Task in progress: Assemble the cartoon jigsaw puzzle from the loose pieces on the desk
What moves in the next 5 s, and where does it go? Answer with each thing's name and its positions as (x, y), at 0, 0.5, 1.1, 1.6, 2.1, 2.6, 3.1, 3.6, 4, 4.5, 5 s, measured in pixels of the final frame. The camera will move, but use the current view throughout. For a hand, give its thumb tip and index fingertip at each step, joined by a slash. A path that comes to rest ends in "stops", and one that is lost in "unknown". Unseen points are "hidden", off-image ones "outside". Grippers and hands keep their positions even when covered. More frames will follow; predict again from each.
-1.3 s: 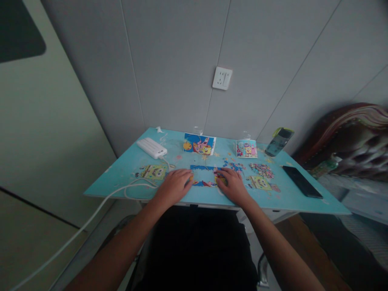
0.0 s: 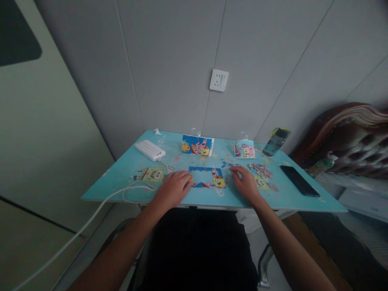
pink patterned jigsaw piece: hidden (232, 176) (231, 177) (219, 171) (220, 170) (220, 170) (211, 170) (212, 172) (210, 173) (214, 173) (214, 172)
right hand: (234, 173)/(229, 170) (229, 181)/(230, 176) (231, 181)/(230, 180) (221, 169)/(218, 170) (221, 171)/(218, 170) (222, 170)/(219, 170) (212, 170)/(210, 171) (213, 173)/(213, 171) (212, 176)/(211, 173) (221, 166)/(218, 161) (216, 170)/(214, 168)

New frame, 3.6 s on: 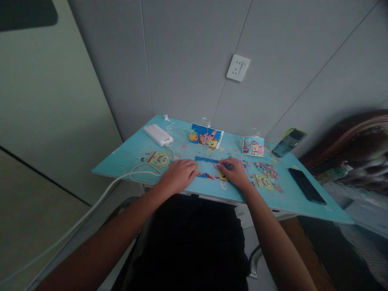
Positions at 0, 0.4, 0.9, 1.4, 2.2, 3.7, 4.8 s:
right hand: (219, 166)/(218, 164) (217, 168)/(216, 166) (228, 160)/(225, 154) (222, 163)/(220, 161) (221, 164)/(220, 164) (218, 167)/(216, 164) (219, 162)/(218, 166)

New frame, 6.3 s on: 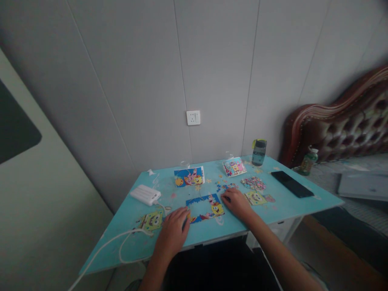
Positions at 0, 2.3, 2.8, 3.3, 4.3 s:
right hand: (224, 197)/(222, 199) (223, 203)/(219, 198) (222, 202)/(219, 198) (222, 201)/(219, 198) (233, 190)/(229, 188)

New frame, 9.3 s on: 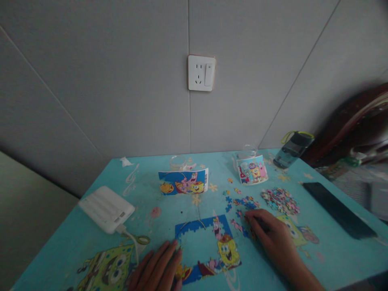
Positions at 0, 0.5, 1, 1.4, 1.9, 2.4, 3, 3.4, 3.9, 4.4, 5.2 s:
orange-yellow jigsaw piece: (237, 191) (237, 191) (237, 191) (237, 191) (237, 191) (237, 191) (231, 187) (229, 190) (227, 192) (229, 184) (250, 179)
right hand: (250, 218)/(246, 217) (250, 219)/(246, 217) (251, 218)/(246, 217) (251, 218)/(247, 217) (251, 219)/(246, 217) (251, 220)/(246, 218) (230, 192)/(228, 186) (230, 192)/(230, 192) (225, 191)/(229, 195) (229, 189)/(229, 188) (251, 182)/(249, 176)

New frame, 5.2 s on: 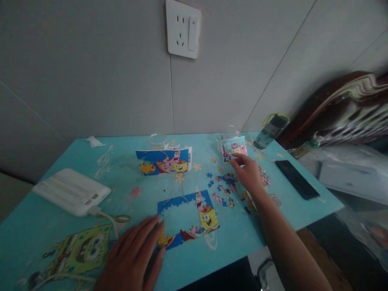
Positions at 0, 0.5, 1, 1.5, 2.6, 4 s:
orange-yellow jigsaw piece: (232, 158) (231, 161) (227, 166) (223, 169) stops
blue jigsaw piece: hidden hidden hidden (231, 180) (166, 209) (166, 211)
right hand: (232, 161)/(232, 155) (232, 164)/(230, 161) (229, 169)/(227, 167) (233, 182)/(232, 179) (170, 208)/(164, 211) (228, 209)/(226, 205)

